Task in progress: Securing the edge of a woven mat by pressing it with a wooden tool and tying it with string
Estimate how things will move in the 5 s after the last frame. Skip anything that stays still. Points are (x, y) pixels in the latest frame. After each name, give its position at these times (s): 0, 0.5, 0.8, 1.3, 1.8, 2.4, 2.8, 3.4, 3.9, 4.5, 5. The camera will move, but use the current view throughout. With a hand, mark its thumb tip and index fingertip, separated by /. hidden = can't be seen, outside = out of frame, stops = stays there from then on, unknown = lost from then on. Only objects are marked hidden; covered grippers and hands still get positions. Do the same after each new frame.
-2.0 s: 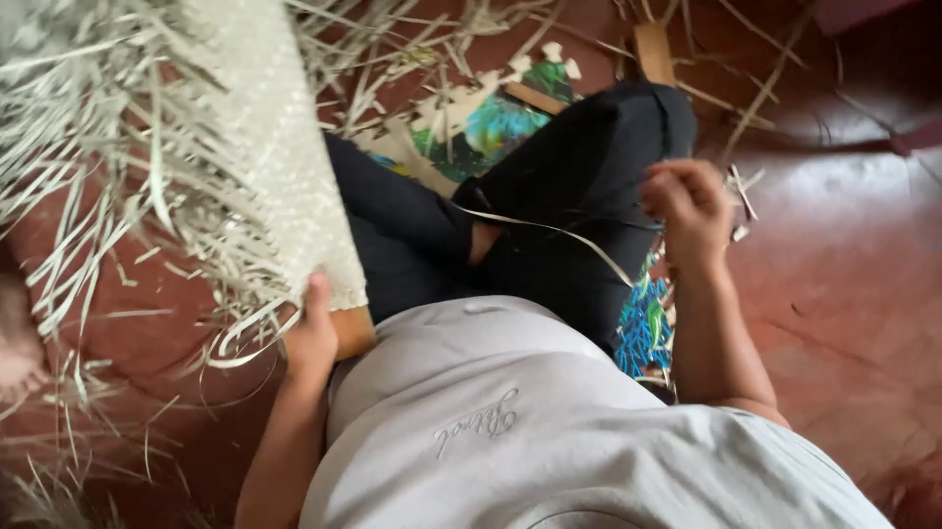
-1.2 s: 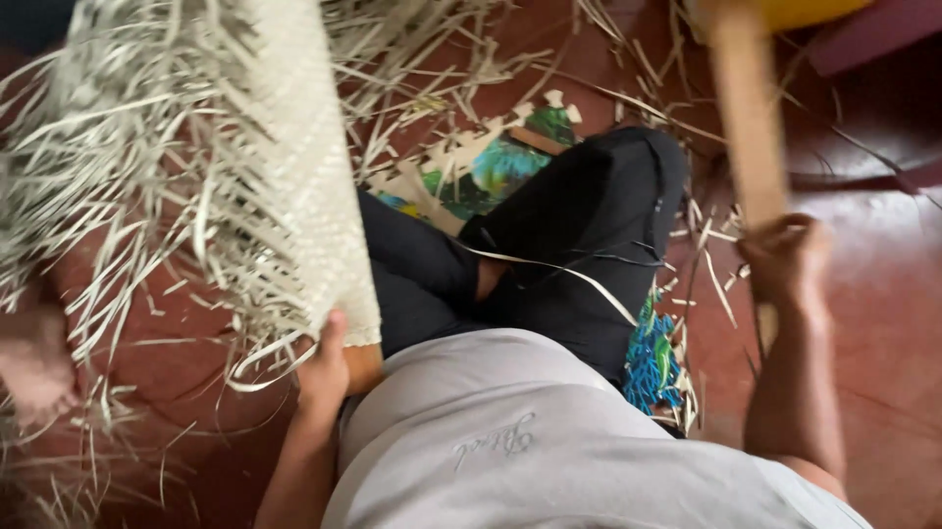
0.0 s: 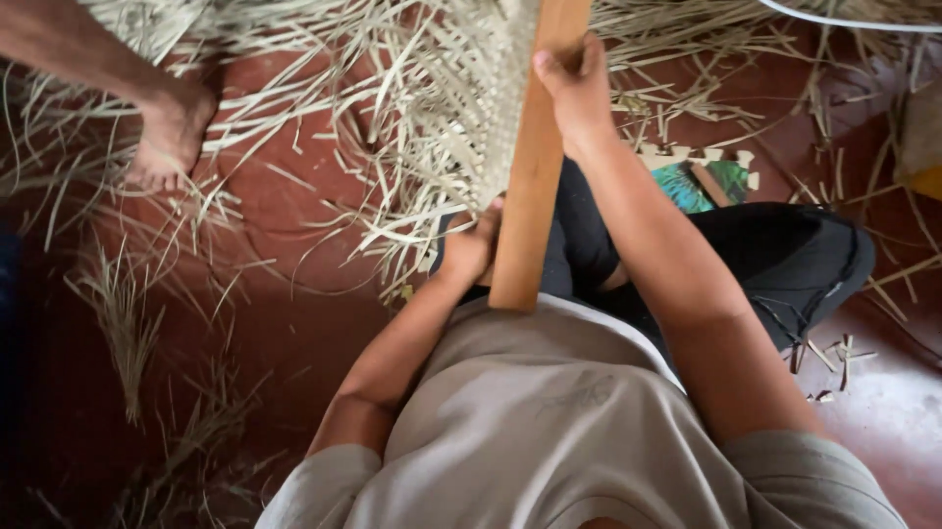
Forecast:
woven straw mat: (471, 110) (460, 111) (457, 111) (456, 120) (447, 128) (448, 133) (450, 130) (463, 105) (459, 87) (461, 94) (476, 81)
long wooden slat: (540, 132) (533, 136) (525, 133) (522, 137) (517, 146) (515, 151) (511, 154) (510, 140) (500, 128) (503, 130) (513, 117)
black string: (787, 312) (787, 312) (787, 312) (787, 312) (787, 312) (787, 312) (787, 312) (787, 312) (787, 312) (676, 264) (762, 306)
left hand: (500, 202)/(504, 218) (501, 201)/(487, 230) (498, 207)/(508, 218) (481, 219)/(528, 223) (514, 266)/(533, 241) (509, 264)/(531, 242) (516, 254)/(526, 244) (499, 236)/(502, 238) (493, 236)/(483, 237) (496, 236)/(487, 236) (506, 236)/(505, 238)
right hand: (541, 55)/(562, 46) (508, 47)/(552, 11) (506, 43)/(549, 20) (509, 48)/(549, 37) (499, 50)/(545, 29) (499, 52)/(538, 18) (490, 54)/(506, 30) (507, 140)/(538, 89) (785, 277)/(790, 270) (691, 243)/(690, 236) (818, 282)/(830, 299)

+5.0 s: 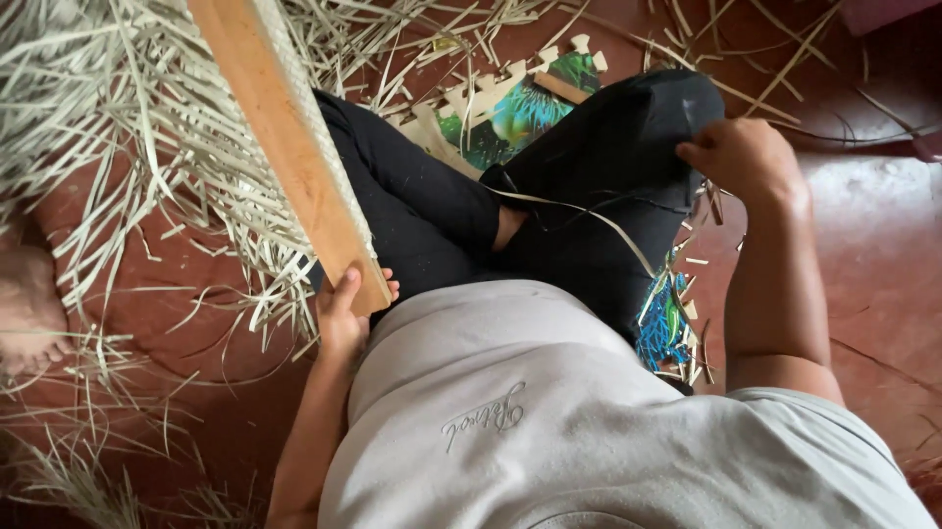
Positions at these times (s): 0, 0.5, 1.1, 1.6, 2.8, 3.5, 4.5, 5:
woven straw mat: (228, 135) (227, 126) (223, 148) (232, 155) stops
long wooden slat: (291, 150) (290, 142) (298, 161) (302, 164) stops
black string: (648, 194) (594, 141) (508, 167) (500, 150) (447, 237) (453, 209) (414, 228) (441, 219)
left hand: (357, 268)/(369, 261) (356, 268)/(369, 259) (356, 270)/(371, 264) (355, 272)/(370, 261) (356, 273)/(368, 257) (356, 267)/(361, 262) (358, 267)/(361, 261) (357, 267)/(351, 254)
right hand: (682, 150)/(703, 158) (637, 119)/(626, 95) (519, 106)/(533, 124) (490, 103)/(503, 117) (571, 169)/(545, 182) (455, 192)/(442, 166) (440, 195)/(448, 207) (407, 269)/(405, 266)

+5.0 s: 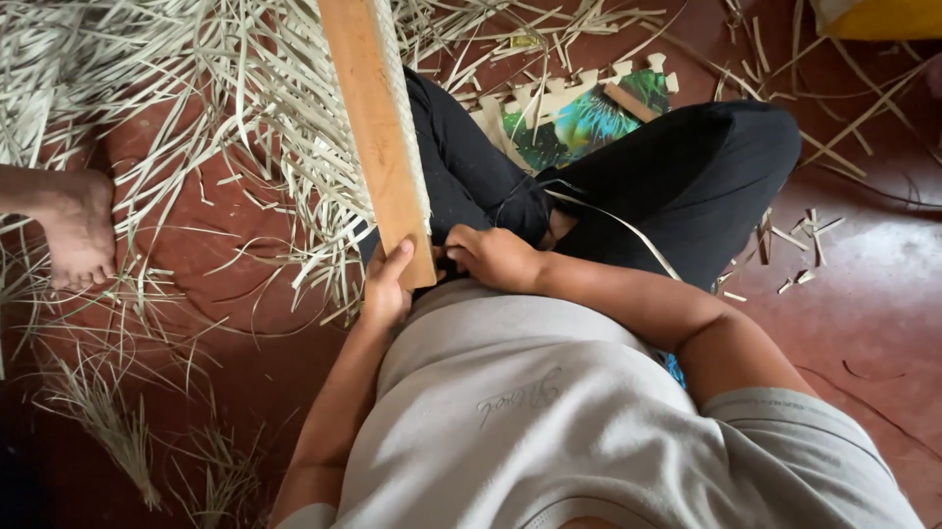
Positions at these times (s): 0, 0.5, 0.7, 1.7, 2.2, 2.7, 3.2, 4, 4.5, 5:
woven straw mat: (315, 115) (316, 115) (314, 119) (324, 121) (316, 114) (315, 105) (308, 107) (305, 77) (303, 73) (314, 108)
long wooden slat: (378, 135) (376, 138) (378, 140) (383, 146) (376, 135) (370, 128) (371, 128) (364, 106) (362, 102) (376, 126)
black string: (500, 209) (506, 204) (469, 255) (614, 142) (457, 263) (499, 213) (468, 230) (514, 205) (461, 240) (461, 220)
left hand: (411, 241)/(404, 229) (408, 242)/(397, 226) (409, 242)/(409, 233) (414, 242)/(422, 234) (408, 241)/(409, 234) (401, 241)/(397, 229) (404, 245)/(405, 233) (405, 245)/(407, 235) (419, 269)/(406, 240) (404, 248)/(401, 239)
right hand: (454, 253)/(452, 249) (443, 260)/(431, 258) (471, 218)/(464, 195) (745, 32)/(746, 12) (460, 244)/(476, 237) (460, 257)/(458, 271) (487, 202)/(473, 190) (440, 257)/(430, 234) (455, 252)/(444, 231) (487, 225)/(478, 201)

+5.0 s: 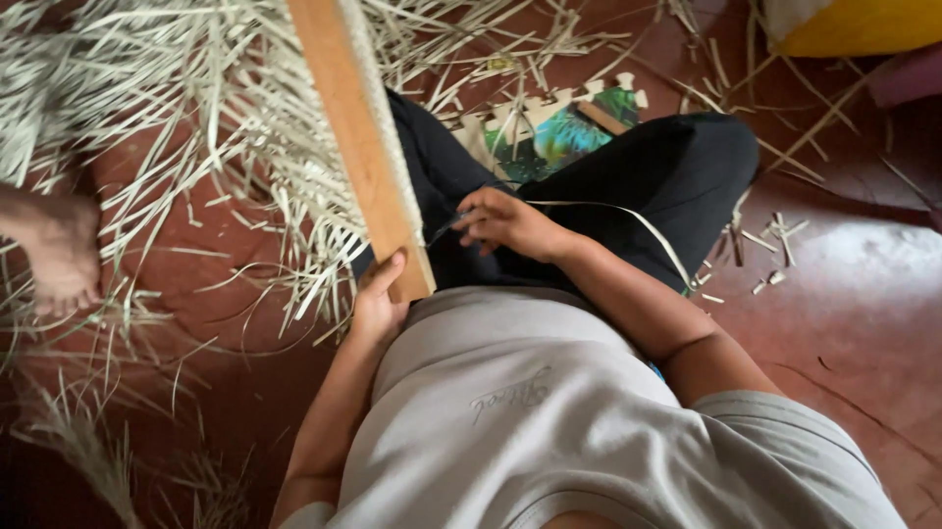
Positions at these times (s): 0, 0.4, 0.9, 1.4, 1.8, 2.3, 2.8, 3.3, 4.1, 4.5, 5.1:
woven straw mat: (302, 125) (299, 132) (296, 131) (296, 133) (307, 138) (304, 140) (300, 124) (300, 123) (302, 136) (300, 138) (293, 143)
black string: (446, 228) (445, 228) (365, 181) (345, 180) (345, 179) (352, 187) (356, 196) (350, 192) (367, 247) (376, 210) (380, 260)
left hand: (391, 257)/(389, 249) (406, 255)/(399, 246) (411, 270)/(415, 265) (400, 244)/(398, 244) (387, 269)/(389, 245) (380, 281)/(390, 248) (387, 267)/(387, 249) (384, 280)/(383, 271) (347, 298)/(350, 290) (388, 276)/(384, 268) (373, 263)/(363, 215)
right hand: (471, 232)/(462, 209) (459, 209)/(461, 199) (387, 273)/(359, 266) (382, 239)/(366, 223) (375, 243)/(359, 232) (368, 245)/(348, 231) (369, 248)/(348, 238) (370, 260)/(354, 242) (374, 258)/(364, 238) (382, 283)/(379, 245) (358, 269)/(369, 253)

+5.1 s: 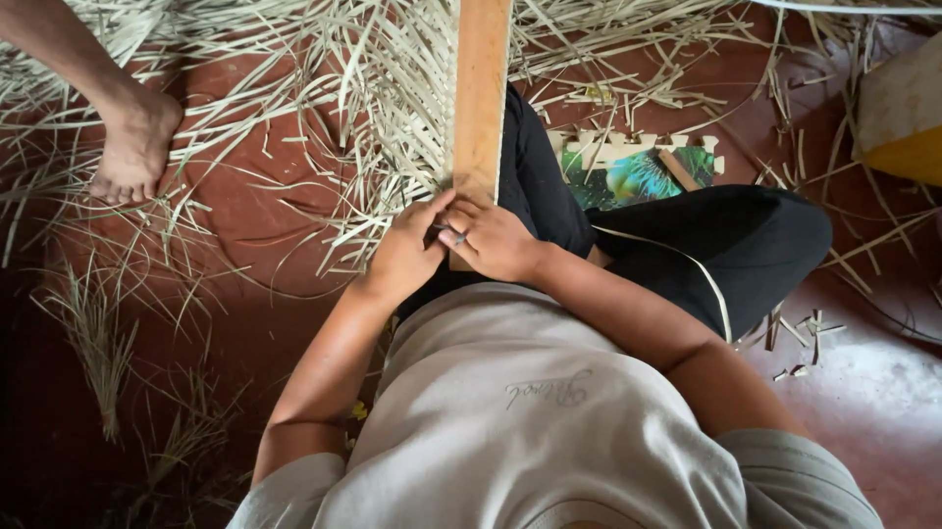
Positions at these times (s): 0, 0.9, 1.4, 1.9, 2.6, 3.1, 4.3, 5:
black string: (453, 235) (455, 213) (427, 240) (439, 238) (446, 230) (448, 241) stops
left hand: (442, 236)/(450, 189) (449, 238)/(437, 212) (393, 248)/(393, 241) (461, 247)/(443, 230) (446, 232)/(445, 231) (449, 256)/(447, 243) (441, 243)/(446, 243) (441, 247)/(441, 238)
right hand: (435, 235)/(446, 225) (444, 218)/(430, 191) (454, 215)/(432, 184) (450, 211)/(432, 184) (465, 244)/(452, 212) (460, 242)/(451, 226) (443, 251)/(456, 243) (431, 257)/(460, 250)

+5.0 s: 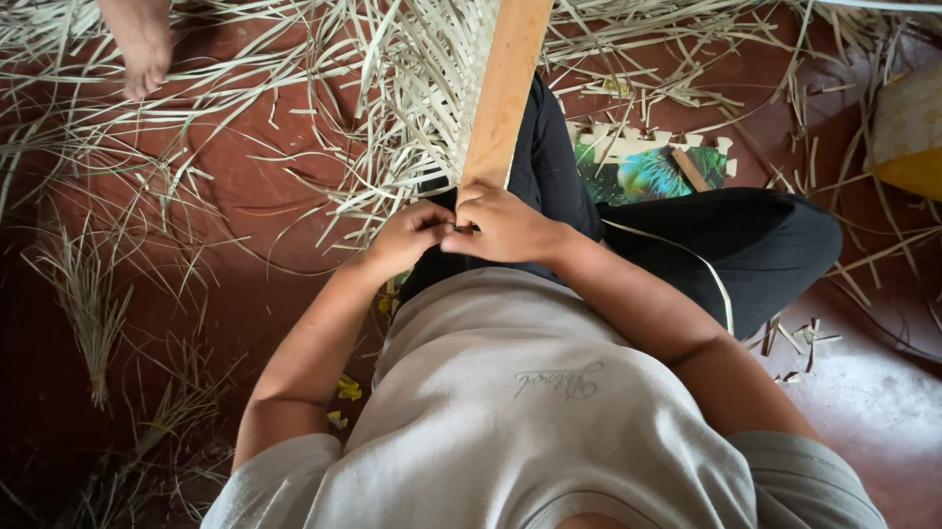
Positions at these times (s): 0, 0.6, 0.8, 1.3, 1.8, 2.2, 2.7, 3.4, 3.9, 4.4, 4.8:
woven straw mat: (439, 91) (444, 90) (444, 90) (436, 97) (422, 81) (439, 64) (427, 52) (424, 74) (424, 69) (433, 79) (427, 86)
long wooden slat: (499, 118) (503, 118) (504, 118) (491, 124) (487, 110) (503, 98) (498, 90) (491, 111) (489, 103) (498, 108) (493, 110)
black string: (459, 229) (459, 223) (463, 223) (456, 229) (468, 225) (485, 155) (472, 143) (463, 129) (473, 153) (489, 228) (488, 231)
left hand: (452, 230)/(453, 221) (451, 222)/(450, 217) (458, 225)/(450, 217) (457, 226)/(451, 219) (468, 232)/(458, 211) (496, 225)/(516, 205) (507, 205)/(525, 196) (490, 225)/(515, 199) (483, 222)/(516, 193) (481, 224)/(465, 212) (477, 229)/(458, 209)
right hand: (444, 238)/(473, 233) (455, 239)/(480, 240) (468, 242)/(487, 247) (470, 246)/(477, 254) (464, 264)/(477, 260) (471, 266)/(491, 265) (501, 254)/(519, 263) (511, 232)/(522, 252) (488, 246)/(497, 258) (513, 224)/(515, 239) (505, 231)/(512, 250)

